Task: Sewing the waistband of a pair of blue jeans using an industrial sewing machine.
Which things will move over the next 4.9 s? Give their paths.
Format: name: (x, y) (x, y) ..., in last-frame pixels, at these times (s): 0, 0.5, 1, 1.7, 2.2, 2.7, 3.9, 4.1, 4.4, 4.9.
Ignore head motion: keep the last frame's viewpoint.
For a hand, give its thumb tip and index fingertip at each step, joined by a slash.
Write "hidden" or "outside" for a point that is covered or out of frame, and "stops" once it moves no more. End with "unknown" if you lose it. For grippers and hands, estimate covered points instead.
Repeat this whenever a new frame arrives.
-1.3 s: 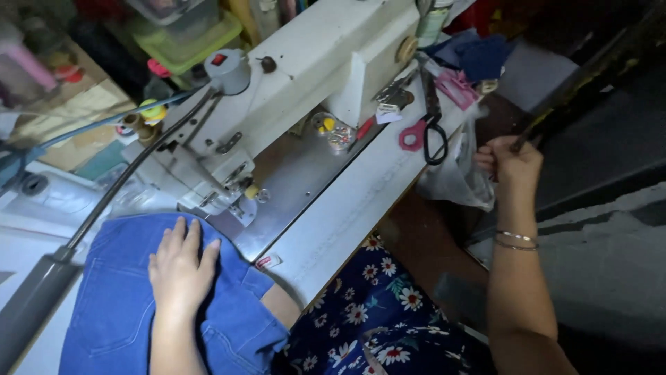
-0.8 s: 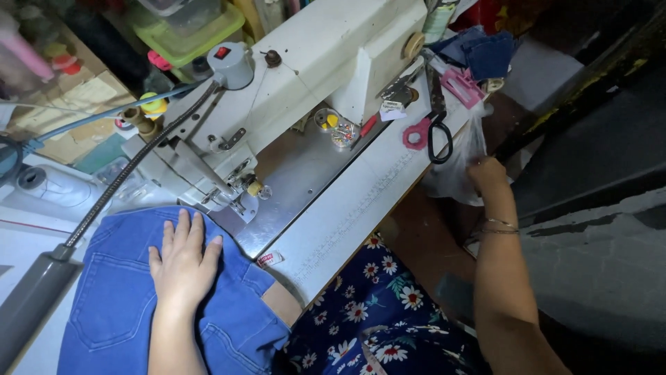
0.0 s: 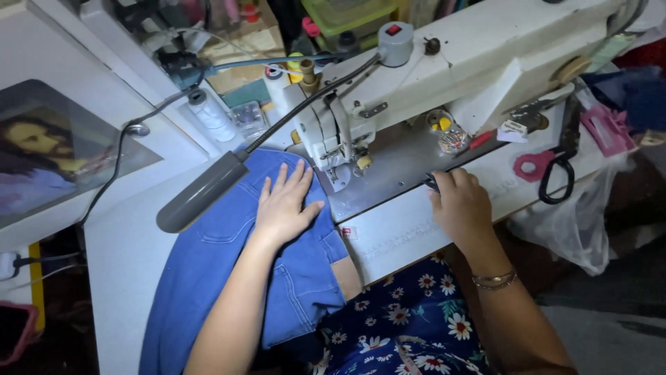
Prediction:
blue jeans: (253, 266) (263, 264) (269, 256) (265, 259) (264, 259) (264, 259) (265, 260) (265, 260) stops
red and black thread snips: (437, 185) (455, 193) stops
left hand: (323, 204)/(310, 170) (343, 211)/(323, 174) (346, 194)/(322, 159) (336, 191)/(320, 165) (336, 190)/(320, 162) (337, 192)/(318, 162) (338, 191)/(319, 161) (338, 192)/(318, 162) (338, 192)/(318, 163) (330, 189)/(320, 161)
right hand: (431, 194)/(436, 174) (358, 250)/(337, 235) (368, 230)/(353, 223) unknown

